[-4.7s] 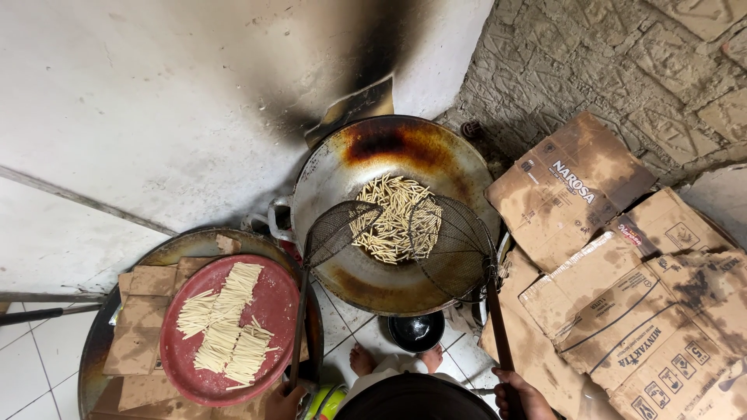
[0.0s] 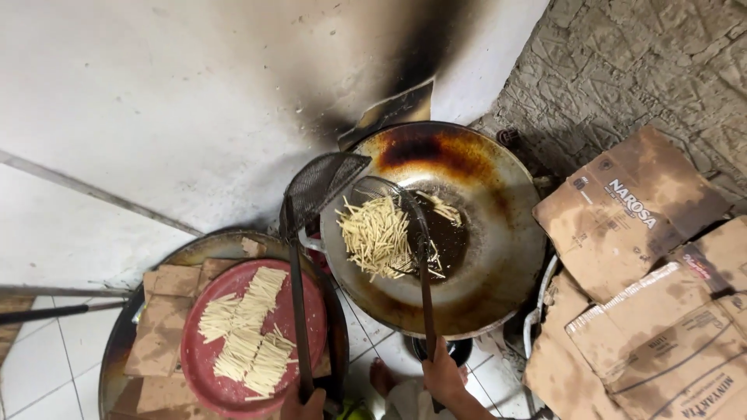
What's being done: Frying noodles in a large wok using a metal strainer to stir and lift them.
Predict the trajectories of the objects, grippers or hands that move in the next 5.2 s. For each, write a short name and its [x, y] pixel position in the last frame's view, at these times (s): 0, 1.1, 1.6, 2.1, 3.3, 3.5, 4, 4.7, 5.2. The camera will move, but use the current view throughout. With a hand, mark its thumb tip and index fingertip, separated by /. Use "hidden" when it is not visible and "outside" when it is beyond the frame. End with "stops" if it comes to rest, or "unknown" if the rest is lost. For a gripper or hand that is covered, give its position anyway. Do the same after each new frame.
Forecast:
large mesh strainer with dark handle: [315, 187] [327, 195] [320, 190] [314, 184] [318, 201] [320, 202] [311, 182] [322, 172] [323, 175]
wire strainer with brown wooden handle: [394, 224] [501, 201] [424, 230] [394, 222] [464, 243] [417, 236] [401, 225] [403, 258] [415, 270]
batch of frying noodle sticks: [377, 236] [412, 231] [389, 228] [384, 236] [408, 230] [390, 223] [383, 235] [418, 239] [417, 229]
left hand: [319, 392]/[310, 376] [322, 400]/[321, 396] unknown
right hand: [432, 363]/[433, 340] [509, 300]/[521, 288] [423, 305]/[421, 309] [432, 366]/[432, 341] [455, 321]/[451, 326] [421, 312]/[419, 318] [433, 365]/[435, 342] [475, 415]/[474, 379] [492, 418]/[485, 374]

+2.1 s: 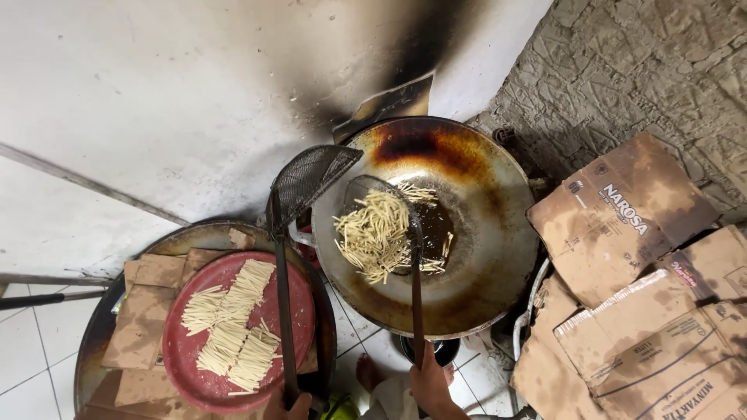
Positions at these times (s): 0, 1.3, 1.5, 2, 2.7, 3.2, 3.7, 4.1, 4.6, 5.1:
large mesh strainer with dark handle: [306, 180] [310, 197] [312, 199] [303, 177] [315, 169] [316, 171] [323, 184] [318, 197] [318, 195] [326, 180]
wire strainer with brown wooden handle: [388, 222] [456, 245] [410, 237] [394, 225] [395, 258] [407, 272] [439, 238] [421, 243] [440, 199] [439, 209]
batch of frying noodle sticks: [376, 234] [401, 229] [382, 222] [375, 235] [410, 240] [411, 231] [438, 227] [444, 225] [424, 230] [425, 226]
left hand: [305, 395]/[305, 390] [306, 398]/[305, 395] [306, 391]/[304, 389] [303, 392]/[301, 379] [304, 374]/[306, 370] [310, 370]/[309, 373] [334, 399]/[331, 393] outside/[349, 418] [351, 409]/[345, 410] [341, 390]/[334, 382]
right hand: [421, 369]/[421, 344] [444, 323]/[440, 329] [411, 314]/[409, 320] [422, 368]/[424, 345] outside/[462, 384] outside/[473, 379] [492, 357]/[490, 320] [478, 340]/[472, 312] [483, 283]/[482, 260] [488, 303]/[489, 278]

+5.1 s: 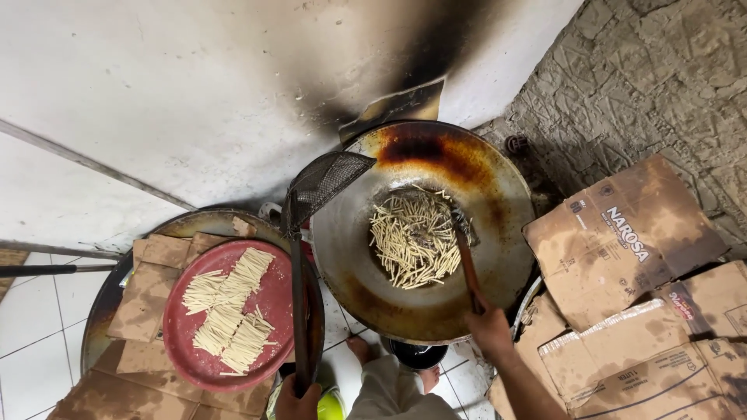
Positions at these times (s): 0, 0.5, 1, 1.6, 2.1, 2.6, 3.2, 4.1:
large mesh strainer with dark handle: [322, 183] [318, 186] [324, 184] [333, 189] [338, 190] [340, 195] [326, 202] [306, 188]
wire strainer with brown wooden handle: [430, 222] [420, 178] [453, 180] [480, 207] [471, 236] [422, 268] [484, 265] [410, 236]
left hand: [316, 388]/[311, 379] [308, 391]/[304, 381] [312, 380]/[306, 370] [315, 381]/[309, 370] [318, 386]/[312, 380] [322, 395]/[316, 389] [314, 407]/[310, 399] [307, 409]/[301, 403]
right hand: [467, 320]/[472, 294] [455, 272]/[458, 247] [482, 287]/[482, 256] [474, 298]/[490, 281] [515, 367]/[516, 331] [474, 386]/[468, 344] [561, 366]/[535, 330] [463, 322]/[457, 299]

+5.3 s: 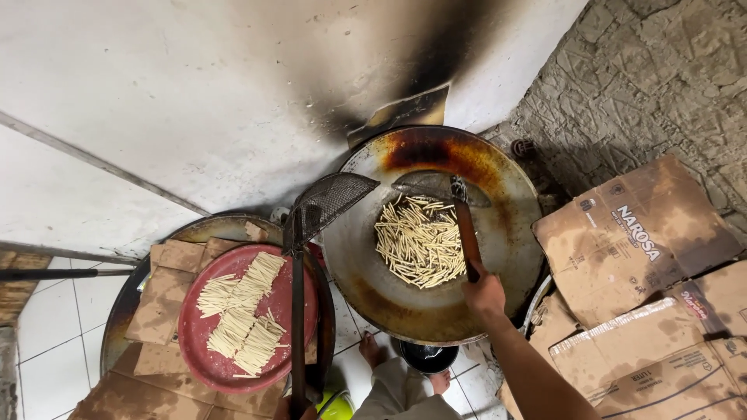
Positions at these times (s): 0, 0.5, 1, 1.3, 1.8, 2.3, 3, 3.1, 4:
large mesh strainer with dark handle: hidden hidden [336, 196] [364, 148] [405, 212] [387, 210] [374, 193] [375, 190] [420, 143]
wire strainer with brown wooden handle: [444, 189] [436, 189] [450, 190] [472, 208] [453, 284] [448, 265] [453, 247] [456, 243] [484, 233]
batch of frying noodle sticks: [420, 240] [428, 243] [432, 246] [432, 246] [432, 246] [442, 243] [433, 253] stops
right hand: [463, 286]/[471, 261] [464, 286]/[466, 262] [492, 323]/[504, 283] [517, 382]/[534, 364] [515, 411]/[515, 395] [488, 354]/[488, 344] [473, 340]/[476, 345] [477, 343]/[484, 334] [509, 419]/[527, 414]

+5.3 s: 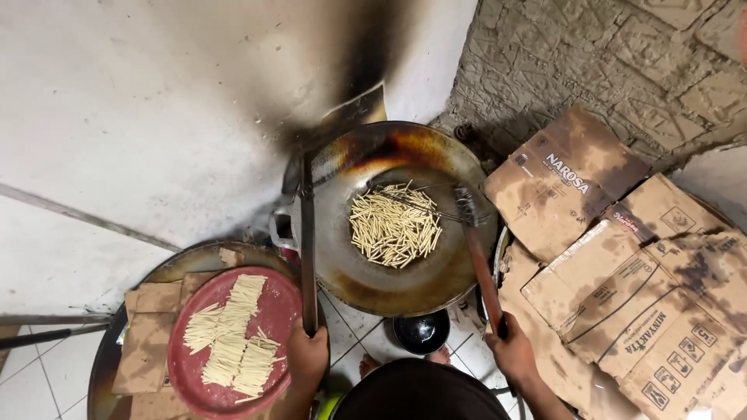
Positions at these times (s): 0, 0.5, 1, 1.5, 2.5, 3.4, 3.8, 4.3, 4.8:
large mesh strainer with dark handle: [327, 146] [330, 180] [323, 188] [319, 190] [317, 203] [340, 141] [367, 204] [348, 228] [334, 234]
wire strainer with brown wooden handle: [434, 198] [383, 208] [387, 195] [426, 195] [416, 187] [423, 190] [421, 246] [426, 264] [425, 263]
left hand: [322, 329]/[312, 321] [322, 363]/[303, 345] [323, 372]/[314, 359] [330, 369]/[318, 358] [331, 387]/[318, 375] [324, 349]/[311, 338] [323, 368]/[318, 359] [307, 394]/[299, 399] [301, 393]/[298, 398]
right hand: [488, 335]/[497, 317] [428, 283]/[432, 282] [424, 275]/[431, 268] [445, 262]/[452, 263] [444, 252]/[455, 250] [486, 339]/[501, 312] [485, 383]/[484, 369] outside/[495, 400] outside/[486, 394]

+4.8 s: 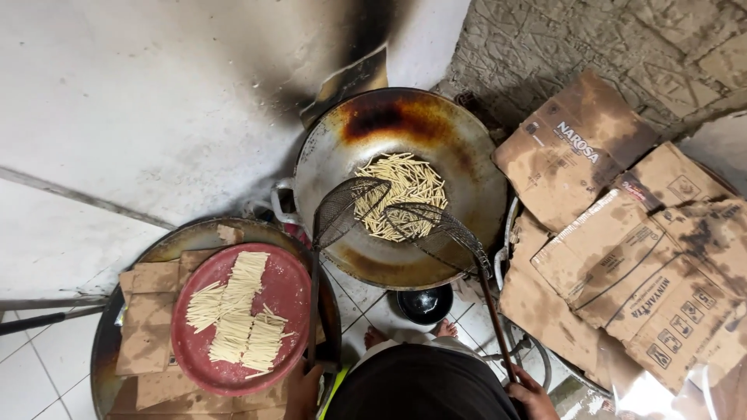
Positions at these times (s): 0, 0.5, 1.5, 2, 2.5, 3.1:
right hand: [508, 388]/[502, 362] [509, 389]/[504, 363] [502, 368]/[499, 362] [501, 370]/[495, 361] stops

